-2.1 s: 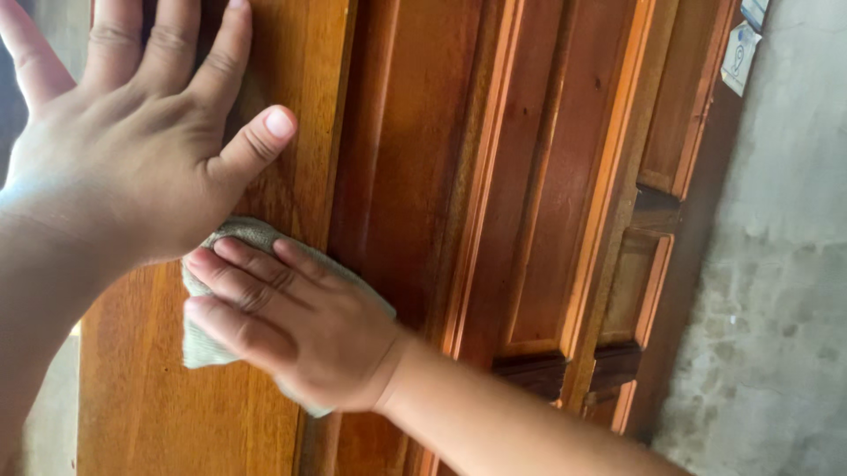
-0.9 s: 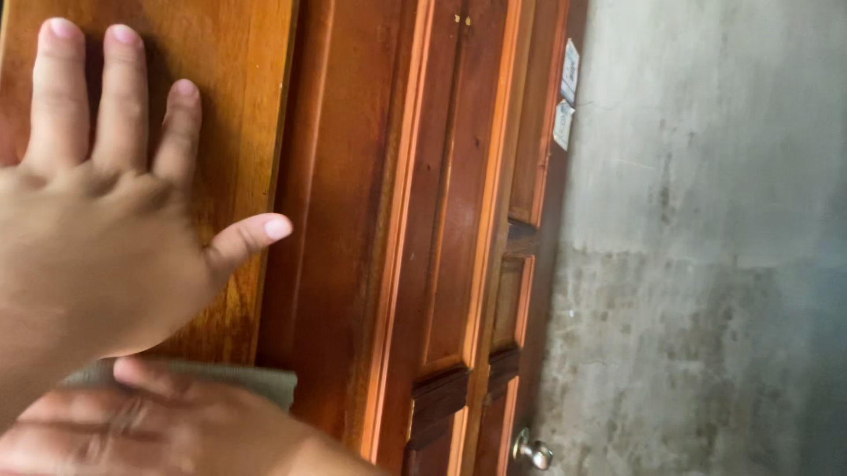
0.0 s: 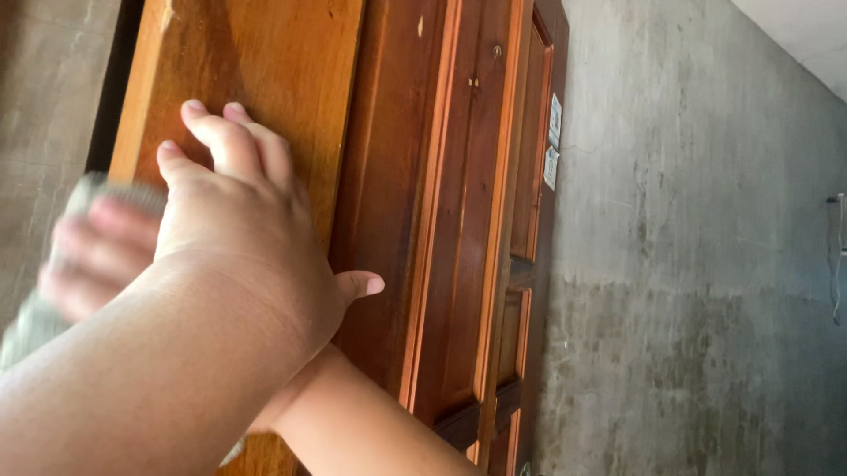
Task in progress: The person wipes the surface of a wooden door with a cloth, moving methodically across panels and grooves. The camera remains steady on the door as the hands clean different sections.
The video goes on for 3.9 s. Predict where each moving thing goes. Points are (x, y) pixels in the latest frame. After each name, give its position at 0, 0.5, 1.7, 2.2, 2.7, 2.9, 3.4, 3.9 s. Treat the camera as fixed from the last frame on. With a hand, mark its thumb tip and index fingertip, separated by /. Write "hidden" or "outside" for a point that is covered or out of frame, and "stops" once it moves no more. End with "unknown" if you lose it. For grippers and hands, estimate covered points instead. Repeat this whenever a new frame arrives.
pale green cloth: (79, 284) (97, 280) (273, 233) (277, 95) (256, 120) (266, 65) (168, 102) (236, 69)
left hand: (353, 300)/(257, 139) (354, 277)/(290, 138) (348, 273)/(293, 106) (350, 281)/(297, 106) (350, 291)/(298, 109) (346, 283)/(293, 108) (349, 300)/(334, 151) (337, 245)/(243, 72)
right hand: (48, 369)/(56, 277) (59, 396)/(60, 282) (209, 217)/(258, 132) (257, 54)/outside (224, 85)/(242, 10) (252, 34)/outside (147, 132)/(140, 50) (212, 25)/outside

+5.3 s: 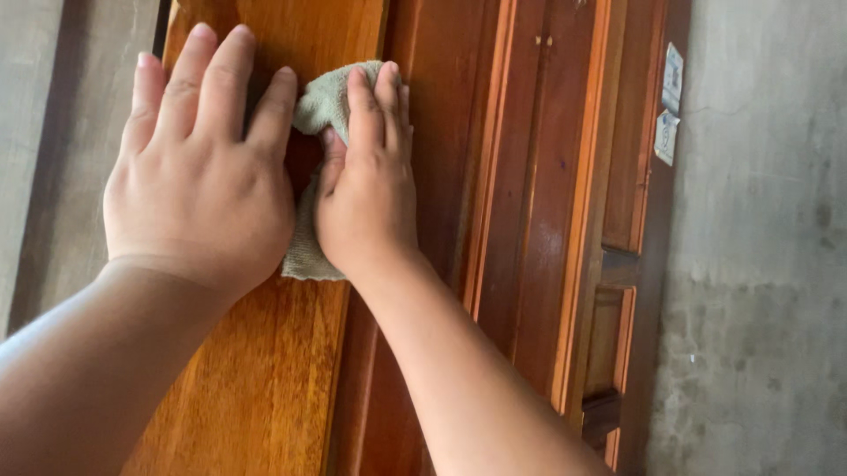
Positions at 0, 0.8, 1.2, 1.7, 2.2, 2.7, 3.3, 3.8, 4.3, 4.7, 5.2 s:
pale green cloth: (333, 169) (415, 197) (418, 368) (453, 150) (441, 283) (444, 306) (437, 385) (437, 428) (555, 424) (547, 398) (487, 352)
left hand: (282, 150)/(284, 70) (328, 254)/(285, 163) (335, 294)/(291, 207) (335, 296)/(290, 206) (343, 299)/(299, 207) (400, 309)/(383, 232) (399, 307)/(383, 237) (400, 308)/(385, 239) stops
right hand: (333, 140)/(358, 71) (417, 177)/(434, 121) (410, 350)/(430, 291) (453, 124)/(477, 81) (437, 258)/(471, 208) (431, 290)/(464, 237) (423, 376)/(438, 314) (427, 420)/(428, 368) (532, 356)/(525, 309) (532, 322)/(528, 283) (453, 342)/(470, 292)

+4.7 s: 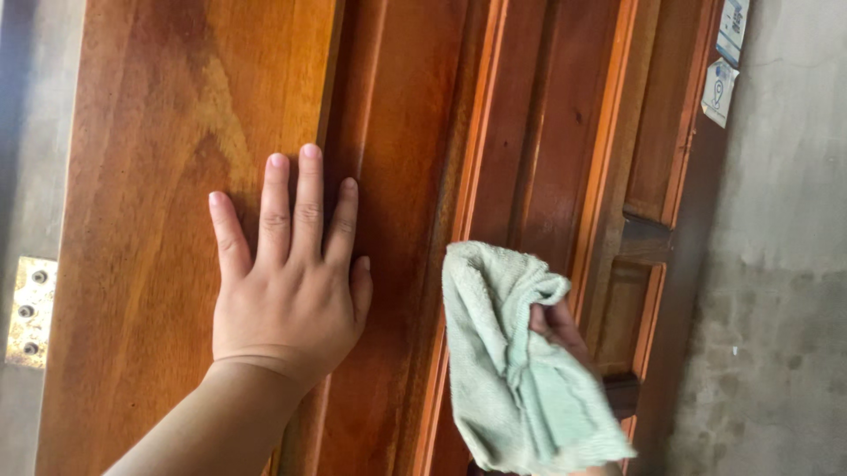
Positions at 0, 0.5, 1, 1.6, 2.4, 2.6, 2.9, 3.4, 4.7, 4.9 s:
pale green cloth: (523, 364) (461, 310) (487, 170) (465, 309) (466, 300) (465, 323) (492, 179) (470, 299) (493, 319) (496, 299)
left hand: (358, 261)/(343, 184) (362, 262)/(340, 182) (364, 263)/(344, 182) (367, 262)/(359, 185) stops
right hand: (512, 281)/(515, 240) (427, 299)/(444, 245) (451, 150)/(467, 97) (427, 286)/(447, 234) (432, 291)/(457, 235) (433, 305)/(457, 249) (457, 155)/(484, 101) (438, 282)/(462, 225) (478, 302)/(506, 250) (484, 274)/(504, 224)

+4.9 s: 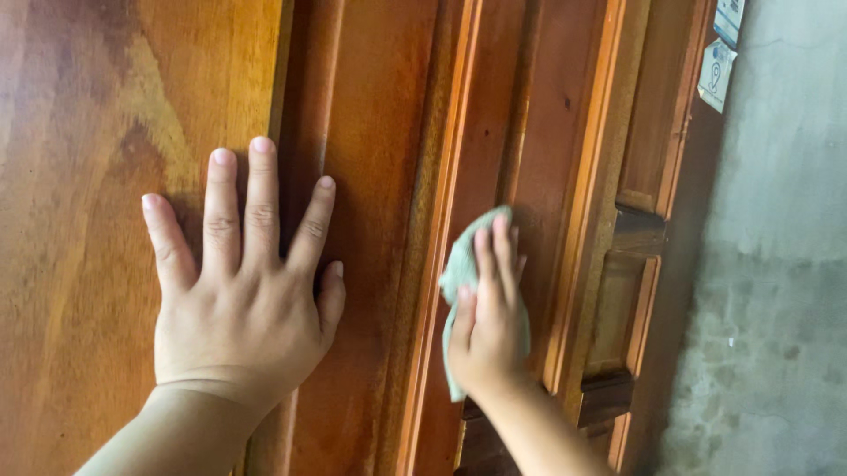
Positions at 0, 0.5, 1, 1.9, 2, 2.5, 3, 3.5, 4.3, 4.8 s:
pale green cloth: (480, 301) (534, 173) (527, 252) (552, 166) (553, 223) (553, 273) (582, 138) (550, 330) (537, 222) (514, 365)
left hand: (335, 267)/(324, 180) (334, 264)/(324, 180) (351, 270)/(338, 183) (506, 279)/(506, 198) (530, 254)/(527, 179) (501, 231)/(500, 158) (501, 232)/(500, 158) (493, 225)/(494, 160) (482, 228)/(490, 182) (488, 231)/(489, 189)
right hand: (468, 275)/(488, 221) (520, 160)/(529, 107) (505, 228)/(514, 182) (527, 144)/(553, 94) (522, 201)/(549, 153) (531, 250)/(554, 201) (564, 92)/(576, 59) (525, 320)/(549, 273) (492, 226)/(516, 163) (484, 381)/(474, 351)

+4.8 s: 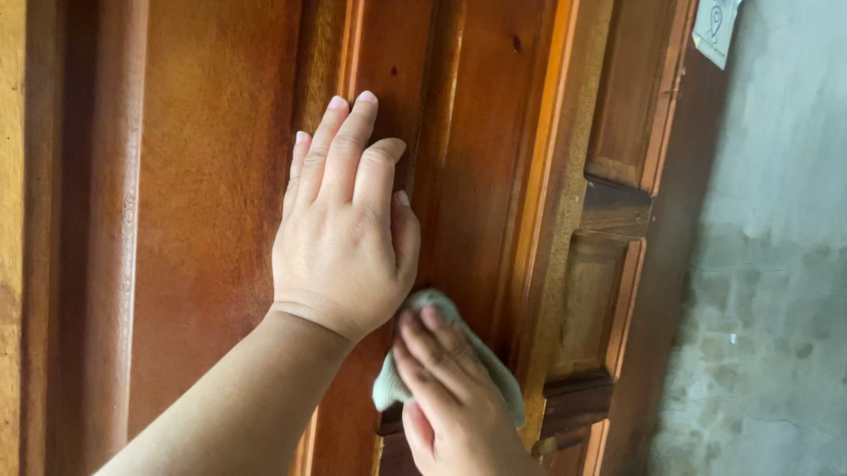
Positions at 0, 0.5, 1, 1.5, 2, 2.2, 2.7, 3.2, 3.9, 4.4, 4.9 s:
pale green cloth: (447, 370) (446, 435) (498, 428) (464, 434) (529, 370) (541, 294) (573, 81) (560, 185) (557, 242) (557, 229) (570, 198)
left hand: (391, 200)/(391, 144) (391, 205)/(393, 149) (391, 206)/(393, 148) (391, 206)/(392, 149) (394, 207)/(393, 148) (396, 209)/(392, 150) (410, 208)/(395, 143) (415, 212)/(400, 138) (494, 216)/(479, 134) (518, 226)/(488, 139) (513, 223)/(491, 143)
right hand: (410, 390)/(400, 353) (428, 456)/(408, 437) (485, 420)/(469, 398) (448, 434)/(438, 408) (496, 342)/(533, 285) (516, 258)/(556, 205) (548, 35)/outside (532, 149)/(580, 89) (517, 215)/(569, 158) (521, 191)/(564, 132) (573, 151)/(600, 107)

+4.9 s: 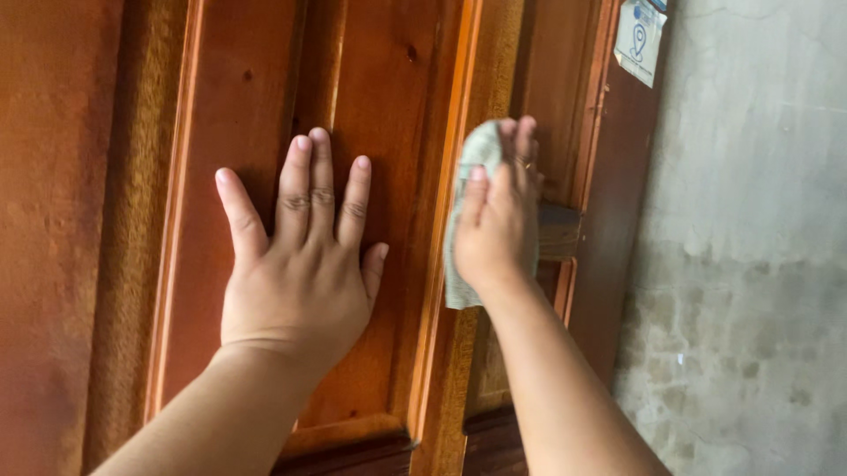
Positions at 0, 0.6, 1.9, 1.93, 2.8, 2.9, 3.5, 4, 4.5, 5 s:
pale green cloth: (483, 216) (489, 231) (487, 224) (487, 220) (455, 359) (461, 309) (442, 418) (481, 239) (476, 400) (497, 327)
right hand: (481, 166)/(509, 121) (497, 185)/(517, 159) (500, 181)/(514, 152) (499, 174)/(513, 144) (417, 361)/(425, 303) (420, 305)/(434, 243) (392, 430)/(420, 369) (458, 213)/(516, 162) (482, 408)/(486, 359) (507, 308)/(502, 276)

